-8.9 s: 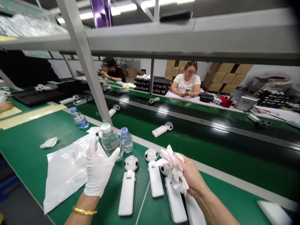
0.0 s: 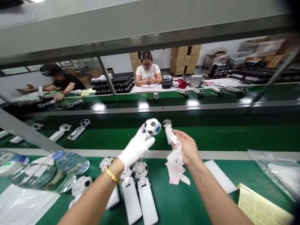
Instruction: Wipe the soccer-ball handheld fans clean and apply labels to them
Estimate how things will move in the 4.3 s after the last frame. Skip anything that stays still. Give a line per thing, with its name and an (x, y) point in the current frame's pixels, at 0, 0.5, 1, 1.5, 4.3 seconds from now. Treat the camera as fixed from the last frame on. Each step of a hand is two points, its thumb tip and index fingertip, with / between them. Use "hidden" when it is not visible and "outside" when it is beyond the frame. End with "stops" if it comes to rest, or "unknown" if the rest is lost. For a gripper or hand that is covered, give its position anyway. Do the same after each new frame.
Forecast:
white soccer-ball handheld fan: (150, 131) (135, 129) (148, 127) (148, 127) hidden
white wiping cloth: (174, 140) outside outside hidden (276, 215)
yellow label sheet: (265, 209) (265, 209) (265, 209) outside outside
left hand: (153, 139)/(144, 125) (137, 131)/(132, 126) (216, 205)/(215, 187) (248, 205)/(239, 185) (252, 211)/(248, 192)
right hand: (173, 133)/(172, 132) (171, 207)/(171, 219) (284, 205)/(272, 193) (258, 187)/(246, 179) (286, 195)/(271, 182)

